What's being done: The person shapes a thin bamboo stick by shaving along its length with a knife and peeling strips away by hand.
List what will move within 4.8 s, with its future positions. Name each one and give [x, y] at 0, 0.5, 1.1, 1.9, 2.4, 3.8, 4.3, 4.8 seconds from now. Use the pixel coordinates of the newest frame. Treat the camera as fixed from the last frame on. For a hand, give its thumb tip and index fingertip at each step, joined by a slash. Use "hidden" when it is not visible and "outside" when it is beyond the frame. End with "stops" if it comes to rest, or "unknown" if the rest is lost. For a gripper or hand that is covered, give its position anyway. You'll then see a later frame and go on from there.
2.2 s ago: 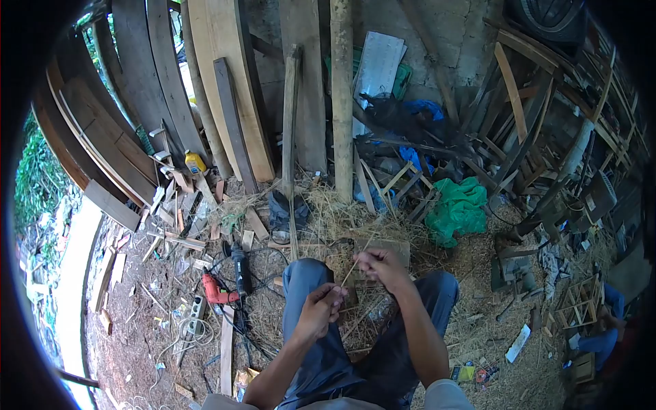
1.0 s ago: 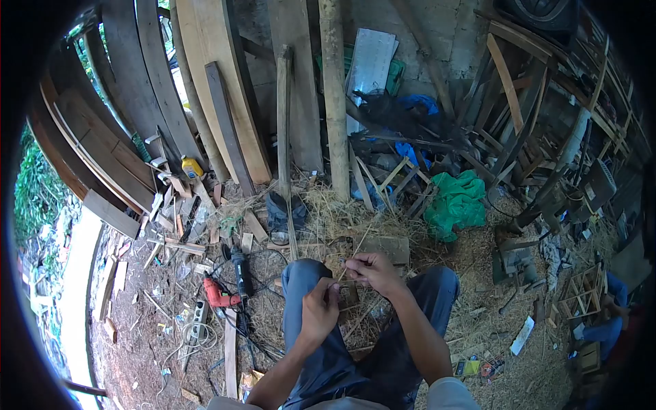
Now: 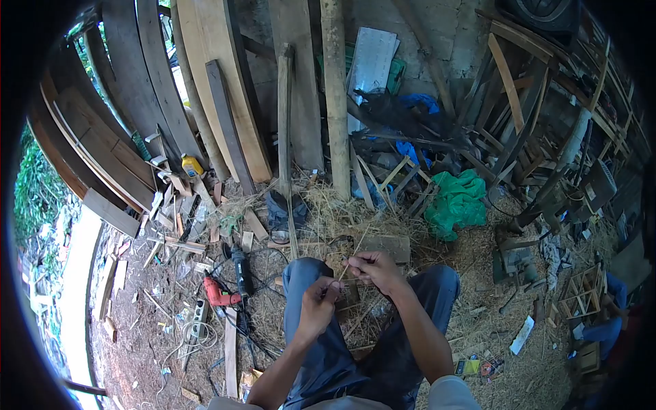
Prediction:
thin bamboo stick: [351, 259] [349, 263] [351, 266] [355, 271] [338, 269] [350, 267] [341, 262] [336, 263]
knife with dark handle: [356, 263] [360, 257] [359, 255] [373, 255] [403, 244] [387, 246] stops
left hand: [336, 284]/[342, 286] [332, 288]/[336, 292] [332, 292]/[337, 296] [337, 291]/[343, 298] [318, 297]/[325, 303] [325, 295]/[329, 297] [322, 290]/[331, 294] [322, 289]/[329, 293]
right hand: [352, 260]/[345, 264] [356, 256]/[350, 261] [361, 255]/[352, 254] [370, 248]/[365, 252] [400, 227]/[394, 235] [383, 234]/[375, 241] [384, 235]/[378, 243] [379, 243]/[379, 237]

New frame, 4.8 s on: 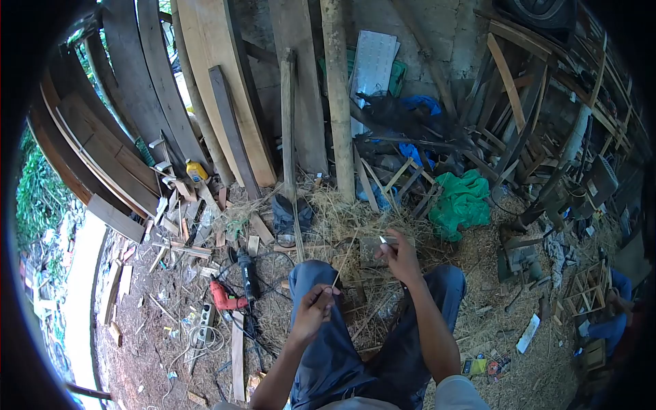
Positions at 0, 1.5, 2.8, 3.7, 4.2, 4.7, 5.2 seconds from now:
thin bamboo stick: [343, 264] [358, 269] [361, 271] [352, 280] [361, 270] [334, 258] [331, 255]
knife with dark handle: [391, 250] [364, 262] [372, 262] [419, 235] [395, 243] [393, 248] [370, 260]
left hand: [330, 290]/[337, 294] [339, 294]/[346, 298] [339, 299]/[344, 304] [331, 308]/[334, 312] [337, 300]/[340, 303] [333, 266]/[338, 266] [335, 257]/[334, 255]
right hand: [385, 243]/[385, 238] [365, 261]/[360, 264] [372, 259]/[365, 263] [417, 226]/[414, 226] [391, 238]/[384, 238] [383, 244]/[382, 241] [357, 267]/[357, 267]

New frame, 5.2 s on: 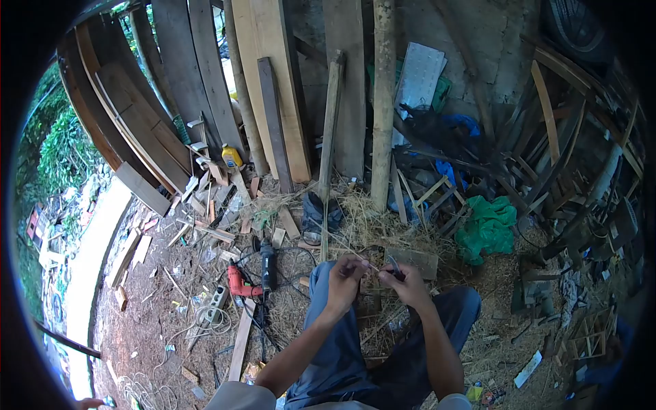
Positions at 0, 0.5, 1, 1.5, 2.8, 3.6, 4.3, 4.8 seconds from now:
thin bamboo stick: [359, 258] [378, 263] [389, 279] [381, 266] [375, 249] [402, 259] [395, 270] [394, 265]
knife with dark handle: [396, 270] [424, 270] [419, 270] [418, 262] [409, 267] [400, 267] [406, 259] [389, 275]
left hand: [362, 261]/[362, 259] [327, 267]/[330, 267] [378, 292]/[378, 294] [368, 284]/[371, 286] [368, 265]/[370, 262] [388, 280]/[392, 270] [383, 289]/[389, 277] [383, 282]/[387, 273]
right hand: [382, 274]/[382, 274] [413, 258]/[411, 259] [409, 259]/[405, 263] [419, 251]/[413, 251] [406, 278]/[407, 273] [412, 262]/[414, 264] [414, 261]/[421, 260] [398, 271]/[402, 271]

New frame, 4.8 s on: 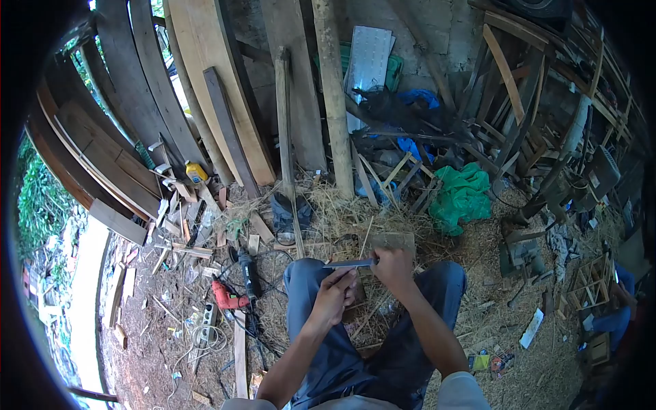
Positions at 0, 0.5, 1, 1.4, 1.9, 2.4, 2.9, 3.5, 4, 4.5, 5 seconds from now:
thin bamboo stick: [362, 252] [363, 262] [358, 261] [365, 263] [367, 265] [364, 258] [364, 268] [361, 269] [356, 274] [355, 288] [354, 276]
knife with dark handle: [361, 263] [407, 226] [375, 243] [377, 245] [384, 242] [377, 257] [364, 265] [358, 272] [364, 263] [405, 230] [368, 257]
left hand: [353, 272]/[357, 261] [351, 284]/[356, 270] [351, 277]/[357, 265] [356, 282]/[361, 268] [354, 285]/[363, 269] [354, 277]/[360, 261] [357, 283]/[363, 266] [355, 276]/[361, 263] [352, 277]/[357, 264] [353, 292]/[359, 273] [353, 282]/[359, 266]
right hand: [369, 258]/[373, 257] [410, 233]/[415, 233] [382, 248]/[384, 244] [386, 249]/[386, 246] [389, 246]/[392, 241] [380, 257]/[383, 255] [373, 262]/[376, 259] [370, 264]/[372, 261] [373, 257]/[376, 259] [403, 233]/[408, 233] [376, 254]/[378, 253]

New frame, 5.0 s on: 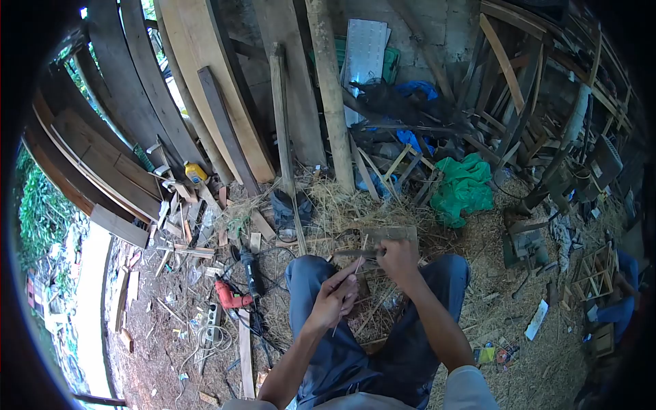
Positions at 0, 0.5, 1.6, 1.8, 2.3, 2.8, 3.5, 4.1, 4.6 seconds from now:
thin bamboo stick: [356, 273] [358, 271] [354, 265] [353, 262] [357, 263] [342, 258] [354, 283] stops
knife with dark handle: [370, 252] [364, 262] [375, 241] [361, 264] [383, 238] [391, 219] [379, 258] [368, 259] [370, 260]
left hand: [355, 278]/[361, 263] [357, 279]/[362, 266] [349, 282]/[355, 274] [348, 277]/[352, 272] [350, 277]/[354, 276] [336, 272]/[342, 270] [333, 298]/[337, 296] stops
right hand: [378, 249]/[380, 248] [373, 258]/[372, 255] [385, 249]/[384, 245] [370, 264]/[371, 258] [389, 246]/[389, 243] [392, 231]/[386, 236] [378, 271]/[378, 281] [369, 279]/[373, 281] [371, 277]/[376, 281]

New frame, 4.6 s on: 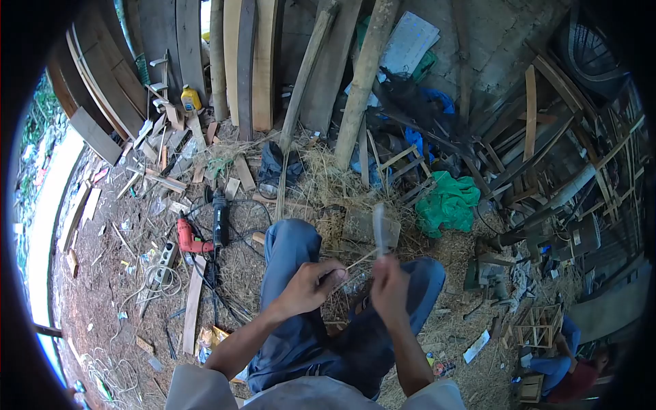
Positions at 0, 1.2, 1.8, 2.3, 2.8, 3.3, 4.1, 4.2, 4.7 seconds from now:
knife with dark handle: [381, 244] [366, 251] [370, 252] [350, 259] [369, 250] [378, 250] [372, 249] [364, 250] [348, 257]
right hand: [379, 262]/[381, 267] [369, 265]/[367, 266] [372, 263]/[372, 266] [352, 273]/[355, 275] [360, 267]/[362, 265] [372, 260]/[374, 259] [373, 260]/[375, 264] [361, 268]/[363, 270] [348, 272]/[352, 271]

